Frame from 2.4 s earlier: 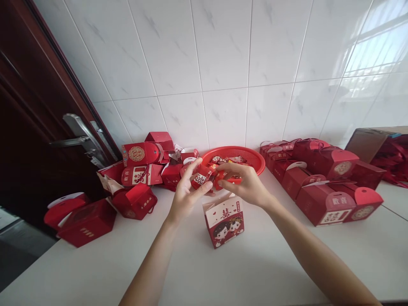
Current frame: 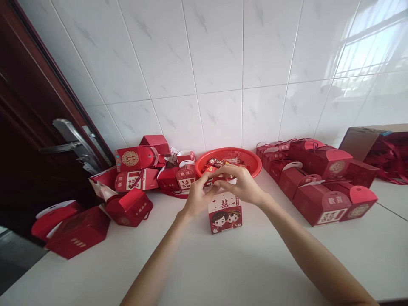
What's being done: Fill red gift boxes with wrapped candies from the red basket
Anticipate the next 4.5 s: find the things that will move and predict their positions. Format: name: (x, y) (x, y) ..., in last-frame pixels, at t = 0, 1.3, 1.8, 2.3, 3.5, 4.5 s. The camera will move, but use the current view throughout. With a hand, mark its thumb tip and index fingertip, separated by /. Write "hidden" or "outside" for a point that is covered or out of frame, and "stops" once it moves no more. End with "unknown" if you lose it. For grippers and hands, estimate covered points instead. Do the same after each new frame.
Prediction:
red and white gift box with cartoon couple: (224, 212) (219, 204) (224, 207) (231, 209) (399, 200) (381, 199)
red gift box with gold emblem and cord handles: (134, 158) (134, 158) (134, 158) (134, 158) (134, 158) (124, 155)
left hand: (221, 183)/(219, 178) (213, 189)/(207, 174) (217, 195)/(215, 195) (212, 195)/(213, 203) (216, 199)/(217, 208) (139, 154)/(132, 150)
right hand: (215, 181)/(213, 178) (228, 187)/(220, 168) (231, 182)/(232, 182) (239, 193)/(244, 198) (399, 186)/outside (234, 214)/(230, 220)

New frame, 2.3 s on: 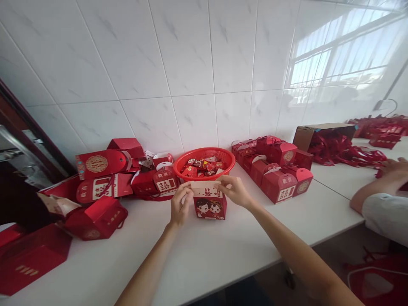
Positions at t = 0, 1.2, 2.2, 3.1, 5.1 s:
red and white gift box with cartoon couple: (209, 201) (325, 176) (310, 172) stops
red gift box with gold emblem and cord handles: (101, 163) (101, 163) (89, 161) (203, 200) (205, 204)
left hand: (191, 191)/(193, 199) (195, 195)/(197, 203) (108, 159)/(98, 155) (197, 180)/(201, 176) (192, 207)/(191, 186)
right hand: (214, 184)/(220, 189) (323, 166)/(335, 158) (212, 204)/(208, 210) (201, 194)/(202, 198) (209, 195)/(214, 188)

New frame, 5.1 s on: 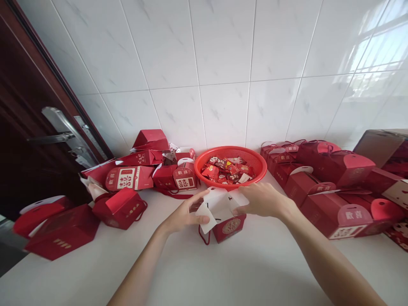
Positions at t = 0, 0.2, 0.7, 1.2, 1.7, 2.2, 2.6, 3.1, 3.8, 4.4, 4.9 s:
handful of red and pink wrapped candies: hidden hidden hidden hidden (212, 161) (222, 157) (211, 155) stops
left hand: (210, 219)/(212, 190) (210, 221)/(212, 192) (201, 195)/(203, 191) (201, 195)/(204, 195) (210, 162)/(210, 160) (221, 152)/(220, 155) (209, 152)/(210, 151) (213, 157)/(213, 150) (218, 157)/(215, 152) (213, 157)/(211, 152) (214, 158)/(211, 152)
right hand: (232, 209)/(239, 200) (239, 190)/(246, 188) (231, 185)/(223, 167) (227, 176)/(222, 168) (219, 156)/(225, 163) (228, 149)/(226, 157) (226, 165)/(227, 170) (230, 155)/(229, 149) (233, 156)/(225, 150) (231, 168)/(228, 169) (231, 158)/(232, 158)

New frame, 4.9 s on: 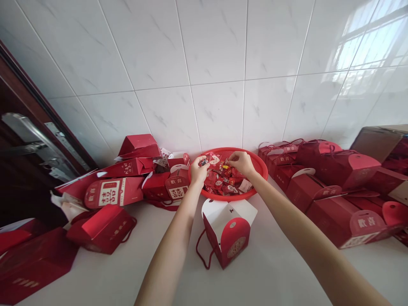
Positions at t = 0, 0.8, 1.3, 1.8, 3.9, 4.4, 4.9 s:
right hand: (229, 163)/(229, 162) (229, 157)/(226, 156) (222, 164)/(227, 164) (221, 160)/(228, 160) (229, 182)/(226, 177) (230, 179)/(225, 169) (229, 178)/(228, 178)

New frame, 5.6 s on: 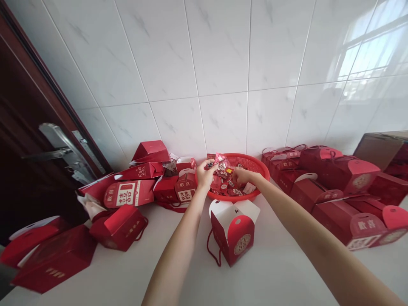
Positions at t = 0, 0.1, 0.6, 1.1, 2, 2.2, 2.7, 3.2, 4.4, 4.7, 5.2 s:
red gift box with gold emblem and cord handles: (234, 233) (234, 233) (234, 233) (234, 233) (234, 233) (234, 233) (234, 233) (234, 233) (232, 250) (235, 255) (241, 259)
handful of red and pink wrapped candies: (218, 164) (216, 163) (215, 176) (223, 182) (220, 187) (222, 190) (219, 191) hidden hidden hidden hidden
left hand: (217, 165)/(215, 162) (215, 165)/(212, 162) (213, 180)/(206, 173) (220, 185)/(214, 178) (222, 191)/(217, 184) (215, 184)/(213, 180) (224, 197)/(222, 171) (222, 214)/(220, 203) (225, 251)/(233, 219) (229, 254)/(234, 217) (234, 254)/(224, 238)
right hand: (239, 186)/(235, 184) (237, 180)/(234, 178) (230, 184)/(236, 185) (232, 186)/(239, 184) (226, 190)/(230, 188) (229, 195)/(233, 194) (226, 186)/(231, 185) (234, 201)/(232, 203) (249, 255)/(234, 232) (243, 266)/(236, 239) (244, 251)/(243, 226)

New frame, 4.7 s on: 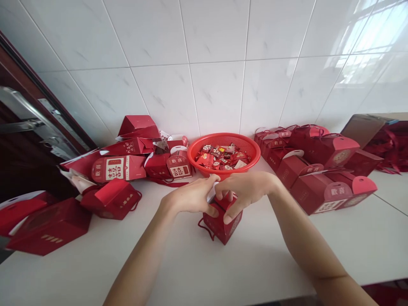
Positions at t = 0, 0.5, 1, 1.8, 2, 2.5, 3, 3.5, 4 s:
red gift box with gold emblem and cord handles: (223, 218) (228, 222) (229, 224) (218, 211) (219, 209) (219, 204) (222, 205) (222, 204) (223, 201)
left hand: (217, 217)/(223, 188) (222, 216)/(213, 205) (236, 223)/(225, 215) (210, 209)/(217, 198) (211, 209)/(218, 197) (215, 179)/(217, 162) (214, 205)/(216, 198) (222, 180)/(224, 183) (227, 182)/(220, 175)
right hand: (229, 224)/(224, 205) (231, 214)/(231, 195) (235, 205)/(232, 193) (233, 194)/(234, 190) (227, 186)/(235, 184) (219, 171)/(226, 172) (216, 178)/(226, 179) (214, 188)/(222, 181) (221, 177)/(224, 173)

